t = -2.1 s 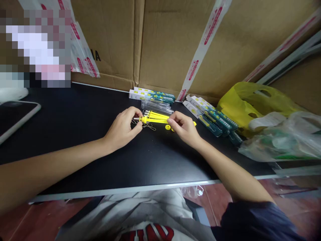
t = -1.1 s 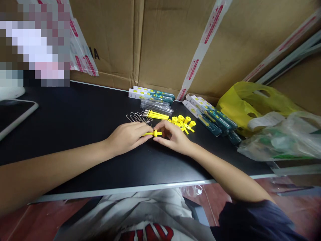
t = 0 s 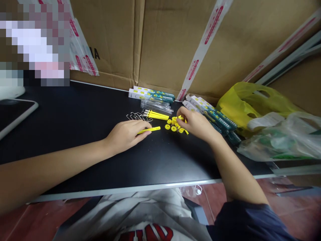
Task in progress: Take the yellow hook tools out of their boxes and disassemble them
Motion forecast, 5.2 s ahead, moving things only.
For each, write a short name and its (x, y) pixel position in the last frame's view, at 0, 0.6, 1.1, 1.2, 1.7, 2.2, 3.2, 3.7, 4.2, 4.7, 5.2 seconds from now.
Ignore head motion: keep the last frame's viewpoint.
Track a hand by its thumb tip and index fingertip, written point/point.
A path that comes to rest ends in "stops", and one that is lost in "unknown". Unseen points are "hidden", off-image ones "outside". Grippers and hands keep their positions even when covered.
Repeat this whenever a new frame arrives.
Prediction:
yellow inner rod with metal hook: (149, 130) (149, 131) (150, 133) (151, 134) (158, 119) (157, 116) (158, 117) (158, 117) (158, 117) hidden hidden
long white and teal tool box: (151, 95) (151, 95) (151, 95) (151, 95) (151, 95) (151, 95) (151, 95) (151, 94) (147, 82) (156, 104) (158, 120)
left hand: (149, 132)/(150, 130) (149, 133)/(150, 131) (150, 135)/(151, 132) (151, 136)/(150, 134) (152, 138)/(157, 132) (153, 146)/(150, 145) (154, 145)/(150, 144) (153, 145)/(150, 145) (153, 145)/(152, 143) (157, 145)/(161, 126) (163, 138)/(165, 120)
right hand: (178, 120)/(178, 118) (182, 124)/(183, 122) (170, 124)/(173, 125) (162, 133)/(162, 130) (166, 121)/(167, 123) (164, 115)/(166, 116) (160, 100)/(159, 95) (162, 101)/(157, 94) (161, 93)/(158, 85) (170, 116)/(168, 110) (167, 129)/(163, 121)

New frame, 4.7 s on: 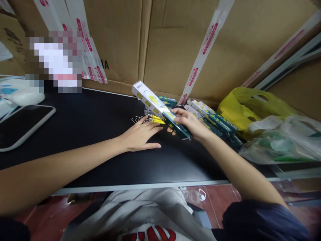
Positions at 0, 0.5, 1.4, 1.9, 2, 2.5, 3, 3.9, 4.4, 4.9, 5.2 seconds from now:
long white and teal tool box: (161, 110) (161, 122) (165, 115) (169, 117) (170, 117) (170, 118) (170, 115) stops
left hand: (160, 147)/(163, 129) (166, 140)/(167, 123) (139, 102)/(142, 101) (144, 110)/(145, 108) (146, 115)/(146, 111) (146, 118)/(148, 111) (143, 115)/(143, 106) (144, 116)/(145, 117) (144, 116)/(143, 117) (145, 116)/(144, 113) (144, 116)/(146, 112)
right hand: (172, 120)/(170, 114) (170, 131)/(165, 124) (173, 131)/(172, 117) (178, 127)/(177, 116) (180, 125)/(178, 115) (182, 123)/(179, 114) (181, 123)/(179, 114) (181, 123)/(179, 114) stops

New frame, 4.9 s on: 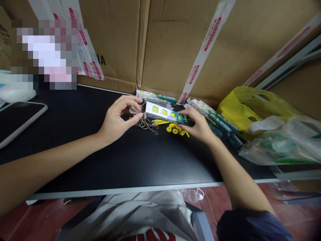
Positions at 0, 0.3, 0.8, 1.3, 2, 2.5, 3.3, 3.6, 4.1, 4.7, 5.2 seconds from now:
long white and teal tool box: (170, 114) (169, 113) (170, 115) (167, 119) (166, 121) (167, 120) (175, 118) (186, 111) (186, 111) (190, 107) (198, 103)
yellow hook tool with clear tube: hidden hidden hidden hidden hidden hidden hidden hidden (148, 122) (149, 114) (152, 107)
left hand: (143, 115)/(142, 112) (142, 114)/(144, 111) (145, 119)/(146, 103) (146, 123)/(147, 113) (146, 133)/(151, 122) (146, 133)/(152, 123) (146, 139)/(154, 126) (146, 123)/(149, 117) (148, 127)/(146, 117) (146, 119)/(142, 114) (140, 110)/(136, 106)
right hand: (178, 125)/(177, 115) (179, 124)/(177, 114) (181, 124)/(179, 114) (179, 125)/(176, 116) (180, 125)/(176, 115) (183, 123)/(178, 111) (191, 118)/(185, 108) (198, 114)/(195, 104) (197, 115)/(192, 105) (199, 110)/(196, 100) (207, 108)/(205, 97)

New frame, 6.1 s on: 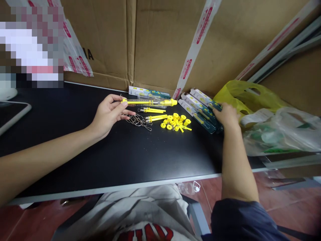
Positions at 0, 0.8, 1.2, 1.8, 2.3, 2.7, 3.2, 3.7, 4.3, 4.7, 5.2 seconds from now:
yellow hook tool with clear tube: (149, 102) (152, 112) (148, 119) (132, 132) stops
small yellow end nut: (176, 102) (178, 115) (173, 120) (165, 127) (159, 132) (158, 132) (157, 133) stops
left hand: (130, 104)/(124, 101) (134, 108)/(128, 106) (129, 115)/(113, 119) (152, 144)/(157, 125) (146, 138)/(153, 129) (146, 136)/(152, 126) (145, 136)/(150, 127) (143, 133)/(140, 133) (145, 138)/(143, 133) stops
right hand: (213, 109)/(218, 104) (175, 115)/(170, 114) (170, 116)/(172, 123) (155, 128)/(158, 135) (158, 126)/(161, 137) (157, 128)/(161, 137) (156, 131)/(159, 138) (157, 139)/(158, 138) (156, 135)/(158, 141) (158, 141)/(161, 136) (156, 139)/(160, 138)

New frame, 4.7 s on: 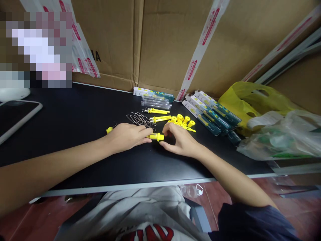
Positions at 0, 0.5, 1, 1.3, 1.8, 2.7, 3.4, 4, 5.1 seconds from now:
right hand: (161, 142)/(165, 137) (160, 140)/(164, 139) (164, 135)/(164, 140) (161, 137)/(162, 142) (161, 139)/(162, 137) (162, 137)/(163, 137) (160, 139)/(163, 138) (160, 136)/(162, 140) (160, 143)/(162, 133)

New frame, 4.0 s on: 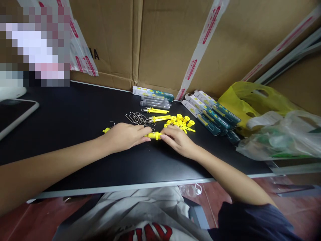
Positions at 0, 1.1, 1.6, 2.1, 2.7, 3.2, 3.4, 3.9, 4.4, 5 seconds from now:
small yellow end nut: (160, 136) (161, 136) (161, 136) (160, 135) (160, 136) (167, 143) (167, 144) (187, 129) (187, 118) hidden
right hand: (159, 136)/(161, 140) (159, 142)/(161, 133) (161, 141)/(161, 135) (159, 138)/(161, 138) (161, 136)/(161, 139) (159, 145)/(159, 137) (157, 148)/(160, 141) (173, 131)/(176, 129) (185, 119)/(187, 118) (190, 129)/(189, 126)

